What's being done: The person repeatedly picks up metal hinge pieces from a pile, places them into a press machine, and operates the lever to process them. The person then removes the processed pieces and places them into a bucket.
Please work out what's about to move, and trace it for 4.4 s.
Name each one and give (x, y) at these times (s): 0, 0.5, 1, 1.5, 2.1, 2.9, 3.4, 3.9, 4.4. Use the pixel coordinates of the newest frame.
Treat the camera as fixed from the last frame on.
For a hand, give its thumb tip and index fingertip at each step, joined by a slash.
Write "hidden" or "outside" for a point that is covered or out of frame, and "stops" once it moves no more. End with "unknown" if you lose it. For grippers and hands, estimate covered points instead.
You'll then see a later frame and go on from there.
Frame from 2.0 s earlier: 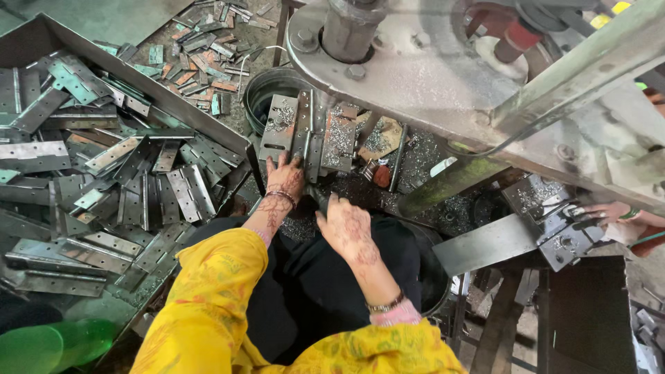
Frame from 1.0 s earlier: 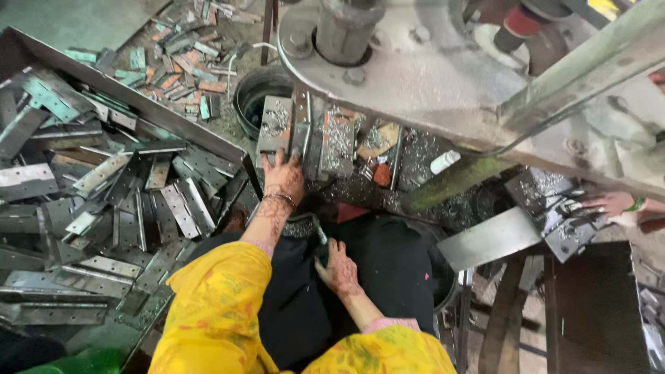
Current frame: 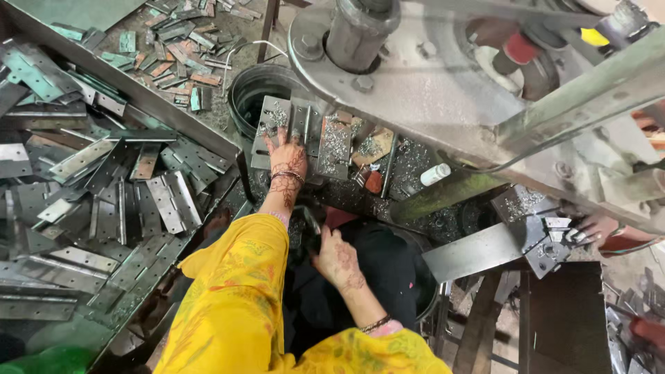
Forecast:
bent metal lever with black grip: (315, 229) (312, 237) (306, 244) (310, 234) (319, 226) (322, 232) (322, 229) (322, 227) (321, 233)
steel hinge: (306, 127) (308, 121) (303, 122) (299, 126) (299, 140) (330, 160) (295, 165) (309, 146) (308, 143)
left hand: (298, 153)/(300, 149) (298, 156)/(301, 143) (293, 153)/(294, 140) (292, 164)/(293, 152) (287, 185)/(288, 179) (284, 162)/(278, 139) (280, 191)/(284, 173) (294, 173)/(297, 169) (295, 173)/(295, 166)
right hand: (313, 253)/(325, 228) (304, 255)/(321, 230) (299, 264)/(314, 243) (304, 257)/(317, 234) (313, 250)/(326, 223) (343, 180)/(351, 166) (303, 191)/(298, 163) (318, 259)/(332, 225) (315, 255)/(329, 227)

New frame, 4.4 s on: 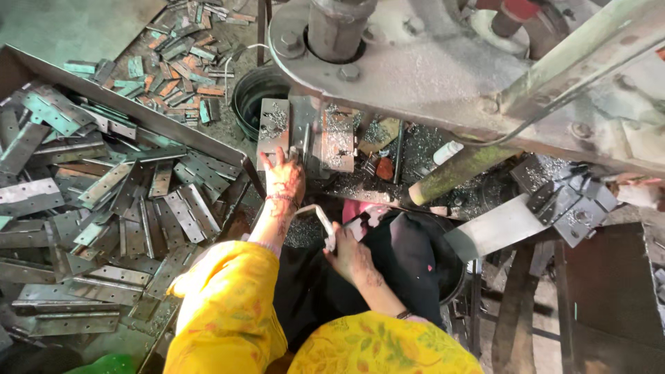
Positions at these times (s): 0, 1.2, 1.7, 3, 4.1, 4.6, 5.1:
bent metal lever with black grip: (329, 231) (325, 228) (322, 233) (323, 232) (317, 234) (324, 233) (323, 218)
steel hinge: (306, 143) (304, 120) (302, 113) (295, 122) (295, 122) (295, 122) (292, 109)
steel hinge: (192, 213) (192, 213) (192, 213) (180, 215) (257, 167) (305, 160) (290, 147)
left hand: (297, 175)/(297, 168) (302, 158)/(300, 155) (301, 154)/(298, 146) (216, 228)/(190, 217) (224, 187)/(210, 160) (304, 189)/(293, 174) (303, 185)/(300, 176)
right hand: (326, 253)/(337, 224) (323, 253)/(333, 227) (321, 258)/(332, 231) (328, 260)/(330, 229) (315, 263)/(319, 230) (324, 262)/(328, 226) (329, 245)/(335, 214)

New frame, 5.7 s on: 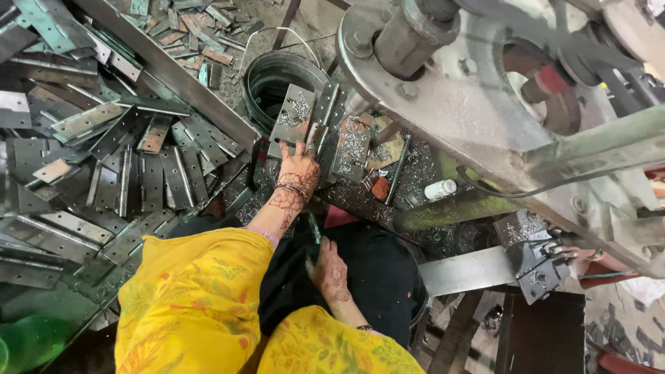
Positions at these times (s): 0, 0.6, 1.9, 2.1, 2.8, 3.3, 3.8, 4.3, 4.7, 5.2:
bent metal lever with black grip: (316, 233) (318, 230) (332, 218) (331, 217) (329, 217) (325, 229) (325, 221) (317, 237) (321, 226) (317, 236)
steel hinge: (320, 143) (321, 137) (327, 138) (326, 135) (325, 128) (326, 134) (324, 132) (325, 129) (325, 122) (328, 126)
left hand: (311, 174)/(309, 166) (315, 169)/(313, 160) (320, 155)/(319, 145) (320, 156)/(319, 146) (318, 162)/(317, 153) (318, 162)/(315, 155) (318, 162)/(314, 155) (318, 166)/(316, 155) (319, 149)/(317, 145) (318, 162)/(316, 151)
right hand: (307, 258)/(324, 236) (311, 257)/(328, 227) (369, 252)/(363, 238) (344, 264)/(351, 234) (321, 261)/(349, 218) (319, 263)/(335, 234) (321, 253)/(338, 231) (306, 263)/(326, 240) (316, 259)/(333, 232) (307, 266)/(325, 240)

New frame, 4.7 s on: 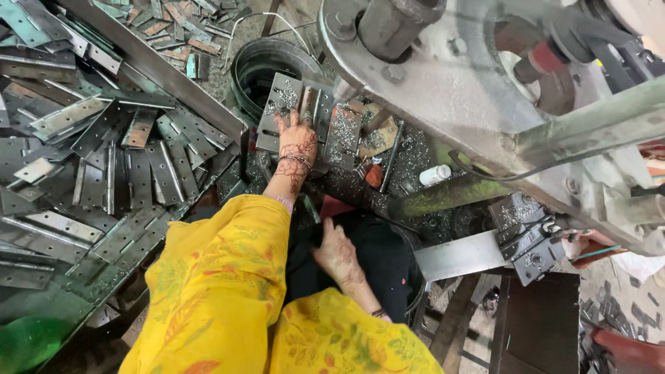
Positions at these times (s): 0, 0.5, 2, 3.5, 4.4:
steel hinge: (315, 109) (318, 113) (308, 147) (308, 148) (314, 140)
left hand: (310, 138)/(308, 134) (309, 151)/(307, 140) (290, 182)/(290, 171) (294, 178)/(297, 164) (300, 167)/(302, 157)
right hand: (311, 249)/(327, 221) (302, 256)/(320, 229) (310, 254)/(325, 226) (313, 192)/(310, 161) (307, 259)/(324, 227)

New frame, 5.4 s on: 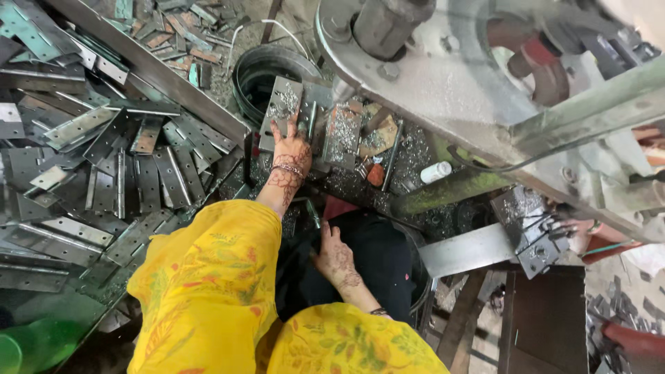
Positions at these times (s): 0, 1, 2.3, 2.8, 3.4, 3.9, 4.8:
bent metal lever with black grip: (317, 221) (319, 202) (315, 208) (309, 208) (310, 209) (314, 208) (319, 207)
steel hinge: (312, 123) (317, 114) (315, 107) stops
steel hinge: (178, 179) (178, 179) (178, 179) (166, 178) (170, 178) (169, 174) (275, 147)
left hand: (308, 155)/(304, 143) (309, 151)/(306, 137) (185, 183)/(179, 173) (197, 205)/(175, 189) (207, 206)/(173, 187) (185, 194)/(165, 177) (258, 148)/(248, 119)
right hand: (310, 250)/(324, 217) (319, 239)/(331, 206) stops

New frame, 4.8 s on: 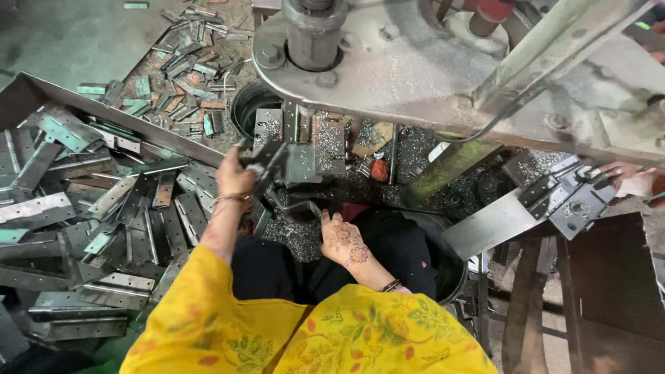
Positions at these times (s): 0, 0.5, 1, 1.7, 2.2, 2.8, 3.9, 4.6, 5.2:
bent metal lever with black grip: (316, 211) (315, 210) (322, 217) (324, 216) (322, 228) (319, 229) (322, 214) (322, 224) (319, 216)
steel hinge: (267, 166) (294, 161) (303, 157) (299, 140) (300, 133) (298, 128) (301, 120) (301, 110) (297, 153)
left hand: (253, 170)/(239, 147) (299, 195)/(294, 179) (293, 181)/(299, 168) (301, 170)/(298, 159) (301, 163)/(298, 152) (302, 160)/(300, 152) (301, 156)/(299, 140) (300, 144)/(299, 135) (299, 188)/(297, 181)
right hand: (321, 245)/(325, 208) (321, 245)/(326, 207) (325, 247)/(330, 212) (327, 246)/(332, 215) (322, 258)/(331, 223) (317, 256)/(324, 223) (326, 245)/(331, 210) (321, 254)/(328, 220) (323, 246)/(328, 209)

